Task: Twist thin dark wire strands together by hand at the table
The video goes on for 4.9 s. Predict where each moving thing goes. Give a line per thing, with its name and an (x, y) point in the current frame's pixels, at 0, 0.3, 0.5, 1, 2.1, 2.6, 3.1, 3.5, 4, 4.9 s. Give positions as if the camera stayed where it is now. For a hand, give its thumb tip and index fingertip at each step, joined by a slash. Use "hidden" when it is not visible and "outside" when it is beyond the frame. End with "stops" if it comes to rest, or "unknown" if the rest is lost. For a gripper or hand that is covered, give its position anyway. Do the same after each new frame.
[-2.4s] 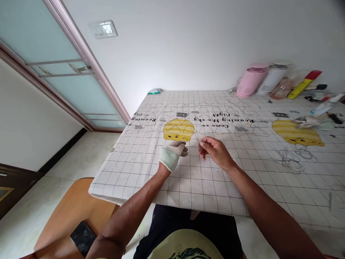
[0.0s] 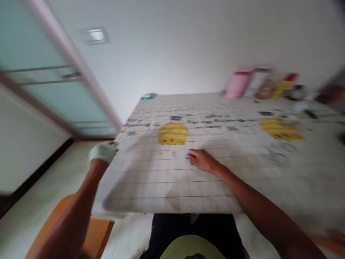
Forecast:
thin dark wire strand: hidden hidden hidden (289, 152) (328, 153) (300, 145) (207, 138) (200, 138) (200, 145) (195, 143)
right hand: (187, 157)/(191, 163) (196, 166)/(199, 170) (244, 163)/(244, 167) (294, 150)/(302, 155) (320, 137)/(338, 142) (297, 132)/(307, 139) (213, 132)/(212, 138) (204, 135)/(199, 133) (207, 138)/(201, 140) (199, 144)/(196, 148)

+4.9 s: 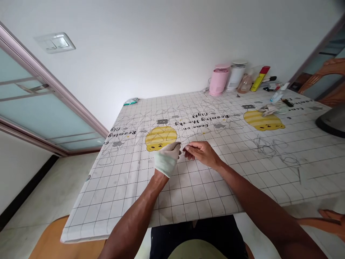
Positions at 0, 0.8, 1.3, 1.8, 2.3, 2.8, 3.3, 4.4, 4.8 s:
thin dark wire strand: (182, 147) (181, 144) (180, 145) (184, 145) (187, 145) (180, 150) (182, 153) (177, 153) (180, 151)
left hand: (178, 145)/(182, 145) (179, 147)/(184, 152) (176, 143)/(181, 149) (178, 147)/(182, 144) (179, 150)/(179, 157) (178, 149)/(177, 155) (179, 150)/(178, 156) (174, 151)/(171, 156) (174, 151)/(172, 155)
right hand: (186, 149)/(183, 153) (187, 146)/(183, 145) (185, 146)/(183, 140) (188, 146)/(189, 149) (192, 141)/(192, 145) (185, 154)/(180, 155) (184, 154)/(189, 159) (189, 155)/(179, 157) (190, 152)/(190, 156)

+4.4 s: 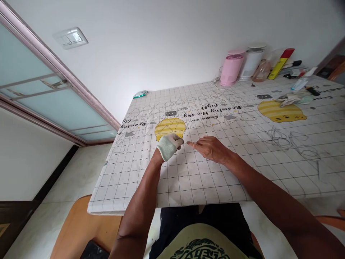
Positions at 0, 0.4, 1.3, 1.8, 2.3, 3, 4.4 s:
thin dark wire strand: (185, 142) (189, 140) (186, 139) (182, 132) (188, 131) (188, 135) (190, 144)
left hand: (183, 141)/(180, 145) (183, 140)/(181, 144) (178, 140)/(177, 142) (176, 136)/(174, 139) (185, 134)/(186, 141) (170, 126)/(174, 126) (183, 133)/(184, 134)
right hand: (198, 144)/(187, 146) (199, 142)/(198, 146) (201, 143)/(192, 141) (203, 135)/(199, 127) (199, 127)/(194, 131) (197, 138)/(201, 146) (192, 145)/(194, 150)

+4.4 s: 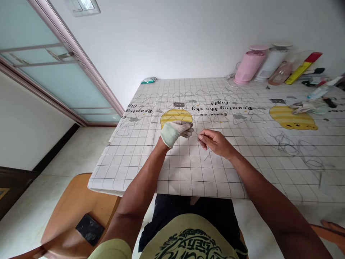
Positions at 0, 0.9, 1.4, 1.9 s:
thin dark wire strand: (197, 137) (196, 129) (199, 132) (204, 129)
left hand: (192, 124)/(192, 126) (192, 126)/(195, 127) (194, 133)/(197, 134) (194, 142)/(196, 146)
right hand: (200, 137)/(201, 143) (202, 135)/(197, 133) (206, 134)/(201, 133) (209, 129)/(206, 128)

